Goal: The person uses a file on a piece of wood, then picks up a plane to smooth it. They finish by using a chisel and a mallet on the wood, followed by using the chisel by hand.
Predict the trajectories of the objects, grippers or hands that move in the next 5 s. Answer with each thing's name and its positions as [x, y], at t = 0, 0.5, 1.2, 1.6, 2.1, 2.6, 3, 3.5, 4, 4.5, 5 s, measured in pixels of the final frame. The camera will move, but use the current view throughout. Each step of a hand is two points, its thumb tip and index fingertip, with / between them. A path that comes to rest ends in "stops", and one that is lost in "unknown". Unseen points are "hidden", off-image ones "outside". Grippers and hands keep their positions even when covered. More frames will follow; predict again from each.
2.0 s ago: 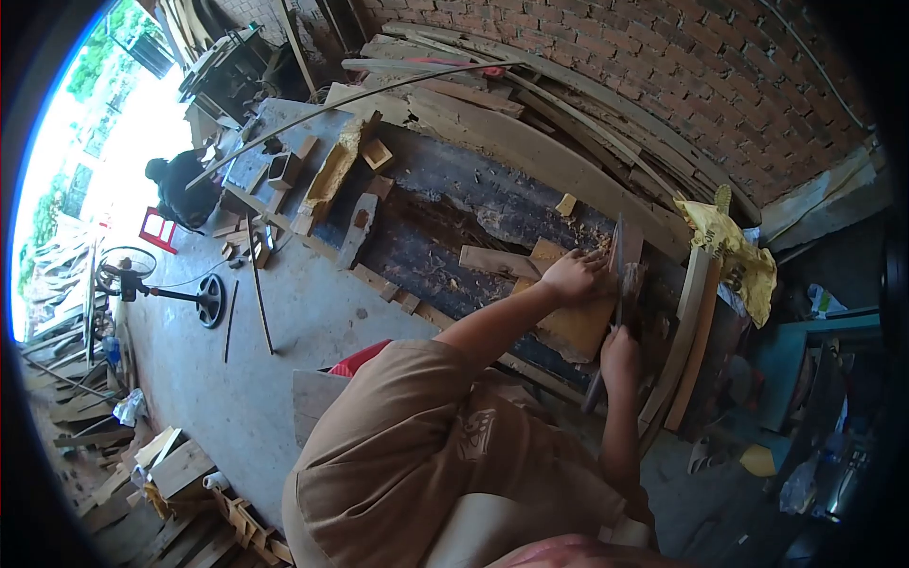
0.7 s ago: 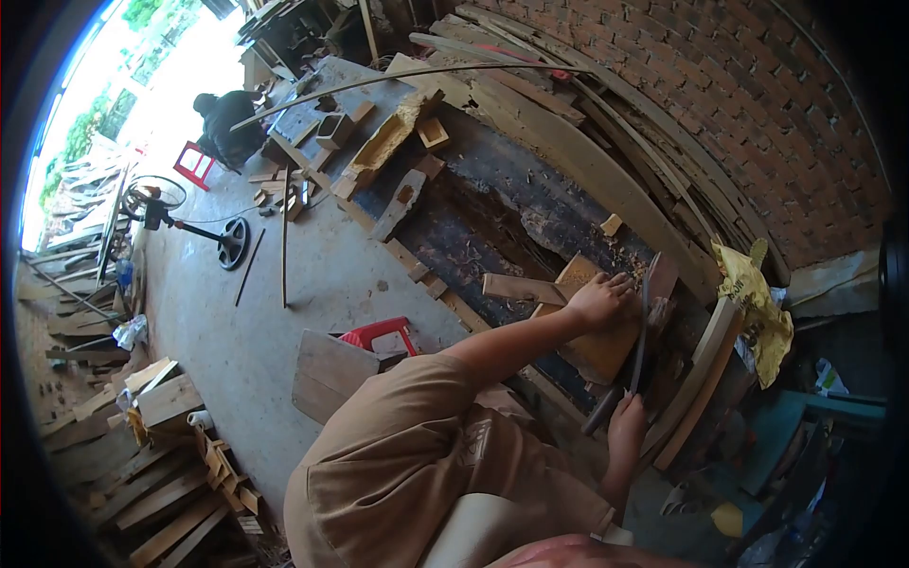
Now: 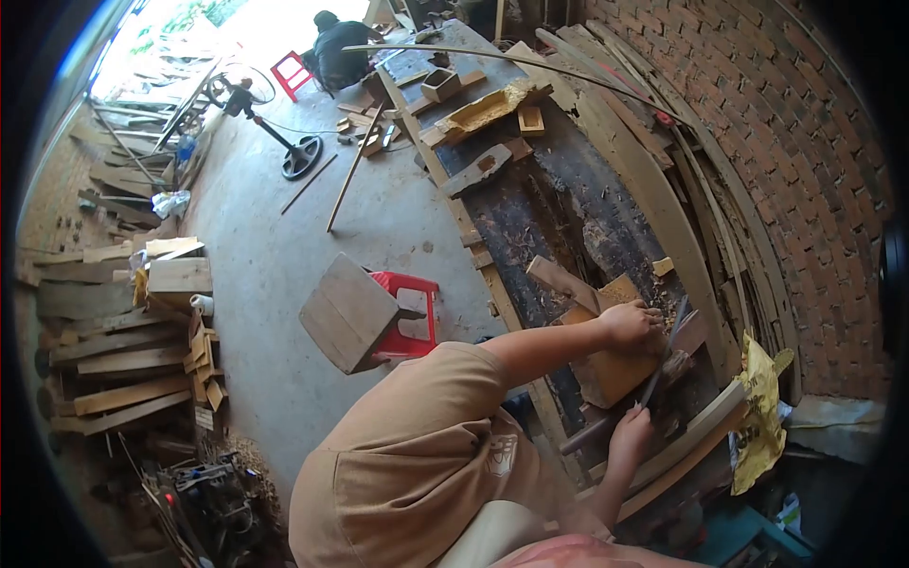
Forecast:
long metal file: [665, 355] [678, 317] [655, 381] [677, 311] [649, 380] [665, 353] [643, 389] [668, 351] [679, 332] [663, 364] [663, 371]
short flat wooden strip: [585, 294] [586, 297] [585, 296] [584, 295] [584, 299] [588, 300] [585, 300] [591, 302] [596, 305] [598, 305] [604, 311]
left hand: [648, 353]/[659, 330] [648, 351]/[659, 325] [646, 353]/[656, 330] [650, 351]/[658, 325] [647, 354]/[661, 329] [644, 361]/[659, 336] [647, 357]/[658, 333] [643, 363]/[657, 339] [645, 363]/[659, 341] [644, 362]/[660, 341] [639, 384]/[658, 364]
right hand: [637, 406]/[633, 416] [657, 364]/[653, 374] [628, 431]/[625, 437] [661, 354]/[661, 362] [620, 422]/[618, 429] [635, 395]/[632, 402] [610, 430]/[607, 437] [638, 391]/[634, 398] [648, 380]/[642, 382] [634, 398]/[629, 403] [642, 397]/[636, 404]

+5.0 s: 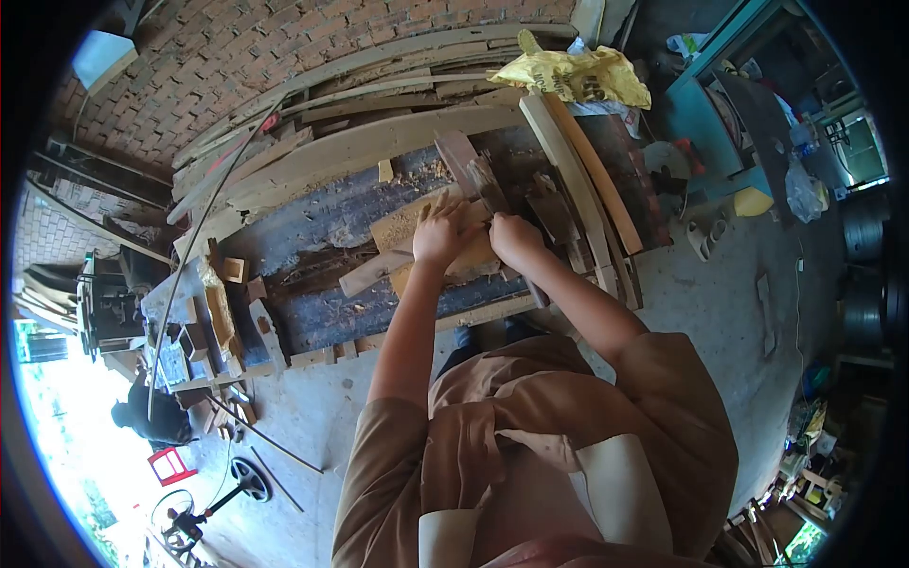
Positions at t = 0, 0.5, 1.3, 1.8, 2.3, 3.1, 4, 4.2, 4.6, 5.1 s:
long metal file: [472, 197] [476, 205] [505, 227] [489, 216] [455, 172] [465, 178] [507, 230] [489, 197] [509, 228] [464, 173]
left hand: [478, 226]/[464, 202] [481, 225]/[465, 198] [473, 219]/[454, 198] [472, 214]/[453, 194] [469, 211]/[450, 190] [467, 205]/[451, 185] stops
right hand: [493, 225]/[501, 230] [498, 233]/[506, 237] [531, 264]/[540, 268] [514, 255]/[521, 257] [488, 208]/[492, 213] [497, 226]/[502, 228] [532, 276]/[539, 276] [509, 241]/[517, 242] [537, 283]/[543, 282] [495, 221]/[502, 221]

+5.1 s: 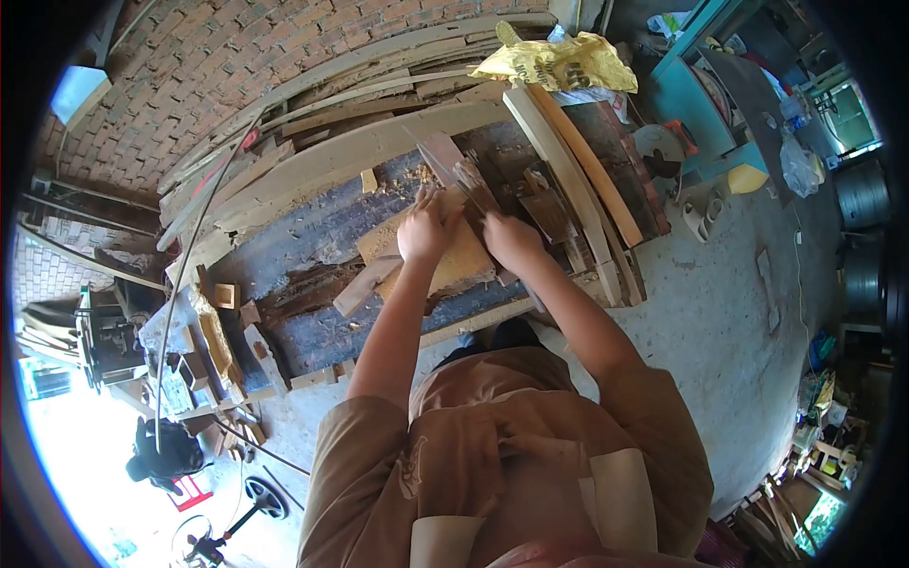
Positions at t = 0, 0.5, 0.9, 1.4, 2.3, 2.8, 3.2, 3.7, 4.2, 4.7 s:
long metal file: [449, 179] [451, 176] [504, 236] [492, 223] [485, 213] [514, 260] [511, 249] [529, 212] [620, 246] [639, 272]
short flat wooden strip: [386, 264] [386, 262] [387, 262] [387, 261] [388, 258] [386, 252] [391, 249] [407, 236] [513, 173] [536, 158]
left hand: [458, 209]/[438, 191] [460, 213]/[443, 194] [458, 211]/[441, 193] [459, 211]/[440, 194] [459, 214]/[443, 193] [467, 218]/[454, 194] [467, 210]/[450, 186] [482, 208]/[468, 186] [593, 208]/[598, 183] [582, 193]/[593, 180]
right hand: [486, 227]/[494, 227] [484, 215]/[491, 219] [541, 295]/[547, 293] [516, 269]/[523, 270] [512, 260]/[518, 260] [544, 307]/[551, 309] [540, 300]/[545, 307] [554, 287]/[558, 296] [616, 311]/[613, 322] [631, 311]/[628, 322]

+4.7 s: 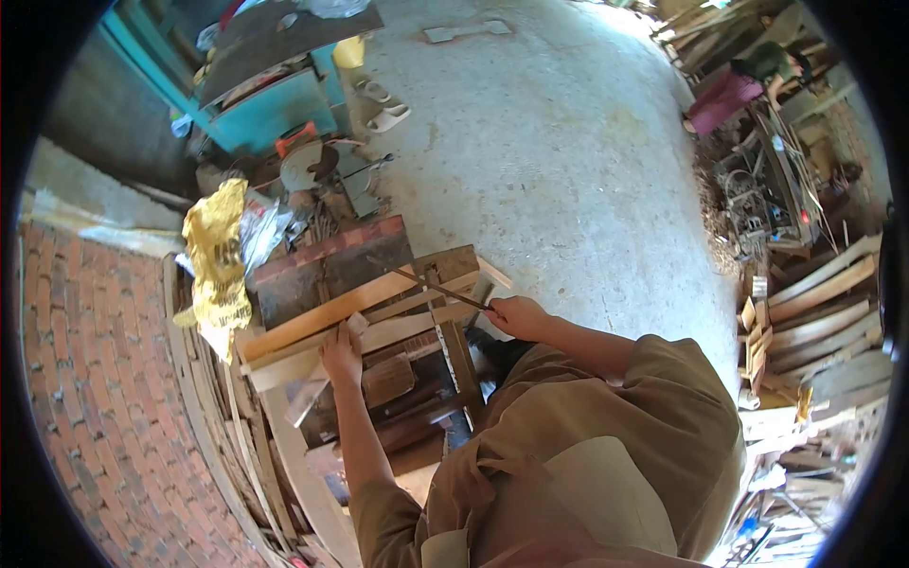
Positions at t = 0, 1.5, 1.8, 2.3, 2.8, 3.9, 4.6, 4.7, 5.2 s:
long metal file: [445, 291] [389, 292] stops
wooden plane body with a hole: outside outside outside outside outside outside outside outside [419, 522]
left hand: [356, 337]/[342, 322] [422, 489]/[393, 502] [453, 498]/[427, 521] [488, 508]/[460, 534] [526, 543]/[517, 548] [516, 561]/outside outside outside [464, 524]/[433, 532]
right hand: [488, 314]/[498, 313] [419, 363]/[393, 353] [426, 378]/[395, 392] [416, 404]/[387, 398] [434, 500]/[402, 494] [456, 521]/[419, 520] [422, 493]/[404, 487] [412, 473]/[399, 467] [413, 369]/[429, 361]

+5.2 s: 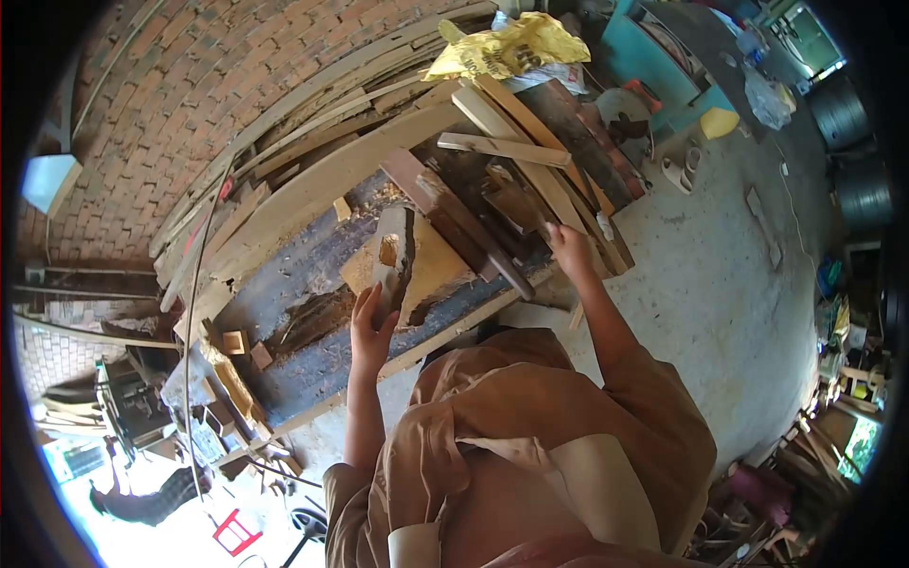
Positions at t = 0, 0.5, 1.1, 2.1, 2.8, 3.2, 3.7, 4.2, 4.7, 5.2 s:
wooden plane body with a hole: [392, 263] [411, 260] [409, 257] [401, 277] [392, 283] [384, 282] stops
wooden-handled chisel: hidden [505, 237] [515, 222] [433, 199] [401, 235] [393, 241] [385, 226] [404, 211] [437, 222] [474, 261]
dark wooden club mallet: [473, 231] [473, 231] [473, 231] [473, 231] [473, 231] [473, 231] [473, 231] [475, 226] [564, 250] [691, 337]
left hand: [394, 316]/[378, 282] [394, 311]/[389, 273] [409, 293]/[379, 264] [404, 305]/[376, 273] [404, 302]/[373, 274] [417, 286]/[378, 224] [407, 232]/[396, 218] [429, 221]/[414, 202] [451, 247]/[444, 216] [478, 287]/[473, 254]
right hand: [550, 226]/[555, 243] [512, 255]/[524, 247] [532, 231]/[542, 224] [490, 129]/[440, 107] [422, 166]/[394, 200] [403, 194]/[362, 192] [475, 223]/[482, 214] [490, 259]/[508, 244] [536, 319]/[547, 315] [608, 381]/[623, 370]

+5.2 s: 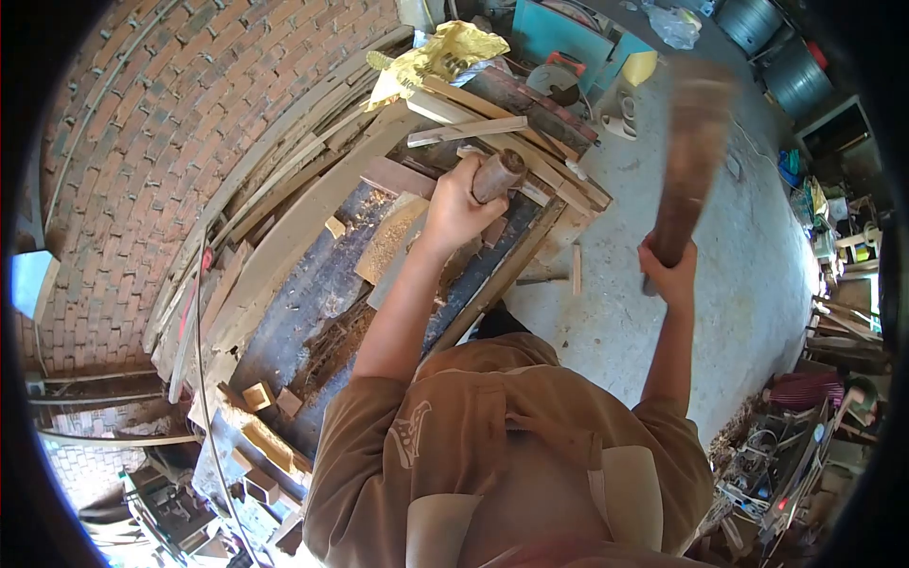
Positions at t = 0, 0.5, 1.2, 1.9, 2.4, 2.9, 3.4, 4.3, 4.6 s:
wooden plane body with a hole: [396, 266] [396, 266] [396, 266] [396, 266] [396, 266] [396, 266] [396, 266] [397, 245] [394, 249]
wooden-handled chisel: [491, 180] [494, 184] [478, 168] [492, 177] [479, 174] [482, 177] [479, 186] [445, 204] [451, 210]
dark wooden club mallet: [685, 182] [682, 180] [651, 184] [644, 184] [623, 186] [549, 242] [488, 230] [473, 245] [473, 245]
left hand: [502, 201]/[490, 173] [501, 200]/[489, 176] [490, 186]/[479, 165] [497, 192]/[487, 170] [488, 192]/[479, 169] [488, 194]/[479, 171] [487, 202]/[478, 180] [416, 268]/[391, 217] [420, 268]/[389, 223]
right hand: [640, 250]/[647, 240] [603, 251]/[611, 239] [622, 259]/[636, 245] [602, 258]/[612, 245] [595, 253]/[604, 244] [554, 278]/[564, 273] [491, 248]/[498, 231] [467, 156]/[464, 149] [482, 167]/[478, 157]

